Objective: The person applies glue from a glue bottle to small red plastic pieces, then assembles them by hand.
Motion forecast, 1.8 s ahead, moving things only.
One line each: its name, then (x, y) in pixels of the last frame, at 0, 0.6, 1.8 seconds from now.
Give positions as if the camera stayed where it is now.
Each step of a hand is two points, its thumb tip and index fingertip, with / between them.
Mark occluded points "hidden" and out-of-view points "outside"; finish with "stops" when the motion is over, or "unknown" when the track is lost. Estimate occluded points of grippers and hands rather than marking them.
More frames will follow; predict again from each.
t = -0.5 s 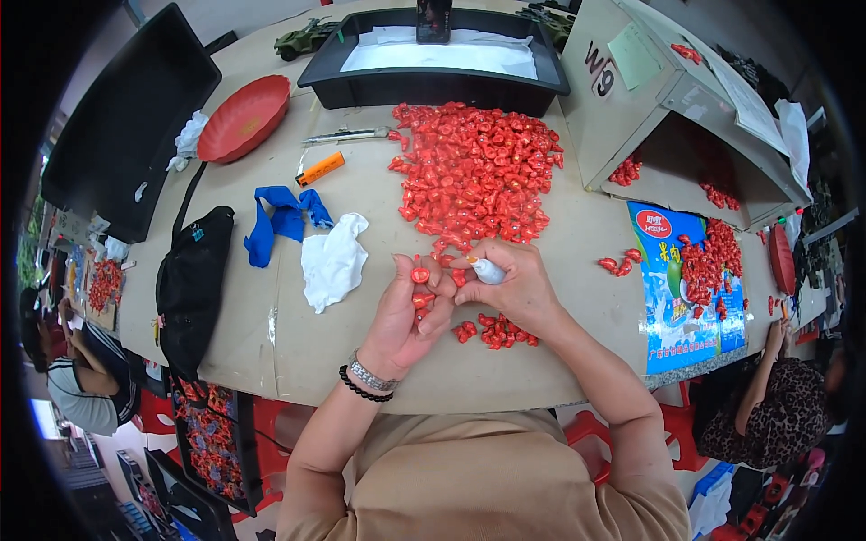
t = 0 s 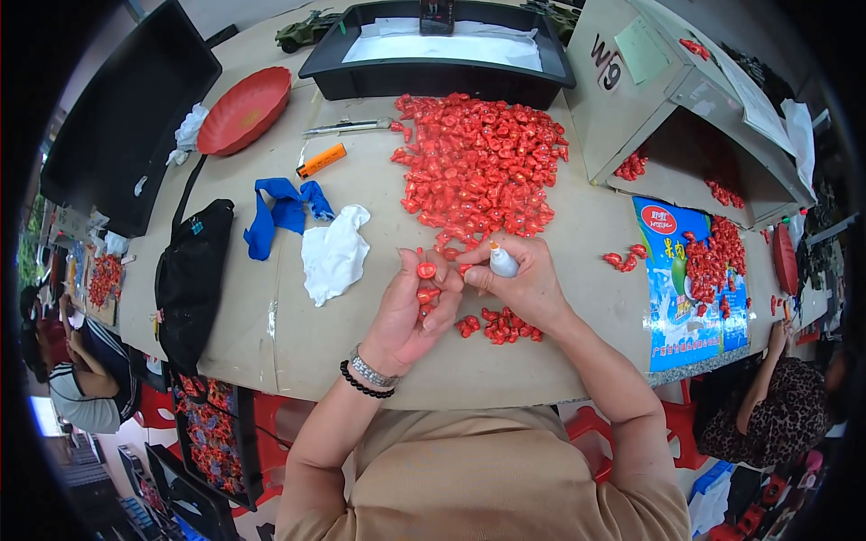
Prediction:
small white glue bottle: (502, 261) (521, 250) (516, 247)
small red plastic piece: (426, 270) (431, 268) (455, 263)
left hand: (396, 246)/(435, 276) (402, 251)/(434, 272) (437, 260)/(450, 262)
right hand: (467, 277)/(466, 261) (482, 256)/(488, 251) (478, 256)/(481, 248)

